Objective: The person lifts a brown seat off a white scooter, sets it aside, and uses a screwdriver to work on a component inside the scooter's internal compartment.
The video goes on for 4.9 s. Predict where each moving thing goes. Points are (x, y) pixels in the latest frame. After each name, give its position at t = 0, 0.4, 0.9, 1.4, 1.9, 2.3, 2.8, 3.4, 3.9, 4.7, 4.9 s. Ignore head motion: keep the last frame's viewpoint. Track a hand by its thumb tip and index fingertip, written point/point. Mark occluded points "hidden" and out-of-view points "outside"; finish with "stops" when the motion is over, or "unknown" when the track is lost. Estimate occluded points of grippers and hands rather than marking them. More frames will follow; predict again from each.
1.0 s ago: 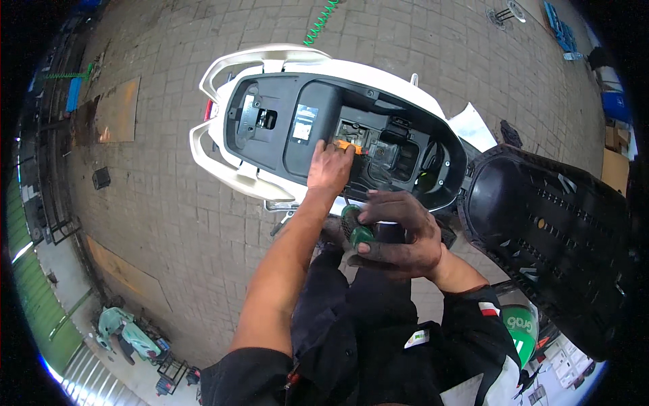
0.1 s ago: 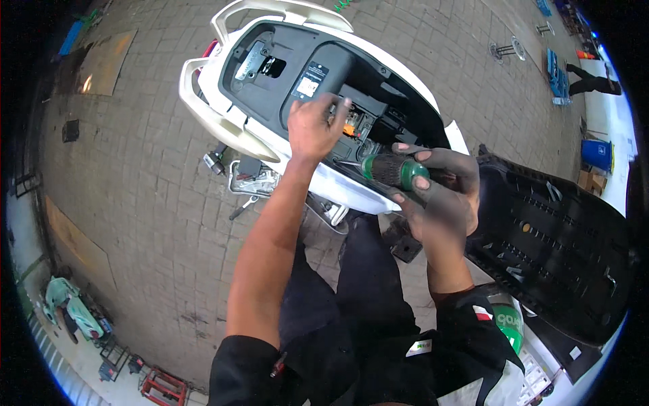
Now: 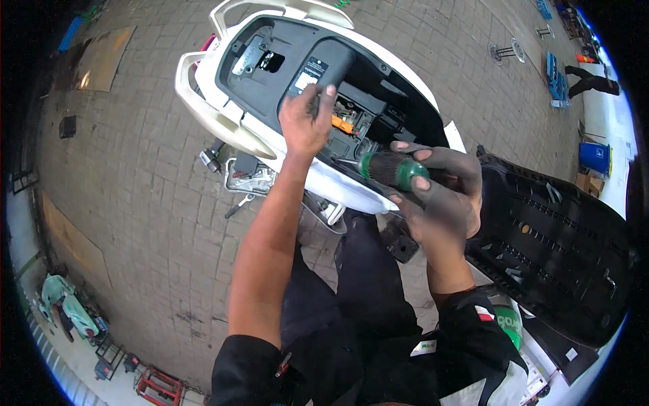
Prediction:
green and black screwdriver: (380, 167) (371, 170) (364, 172) (360, 170) (371, 169) (378, 173) (363, 170) (368, 169) (484, 103) (462, 60) (459, 59)
left hand: (336, 89)/(327, 95) (323, 89)/(330, 99) (341, 96)/(335, 105) (343, 101)/(333, 108) (348, 103)/(337, 108) (350, 104)/(338, 108) (349, 103)/(340, 108) (348, 105)/(340, 111) (353, 92)/(346, 92) (381, 75)/(385, 65) (380, 75)/(383, 65)
right hand: (383, 199)/(405, 184) (371, 199)/(396, 175) (369, 213)/(396, 172) (362, 207)/(391, 140) (373, 207)/(418, 150) (353, 216)/(395, 162) (382, 208)/(372, 154) (351, 201)/(407, 155) (537, 108)/(528, 86) (485, 49)/(515, 39) (485, 50)/(502, 37)

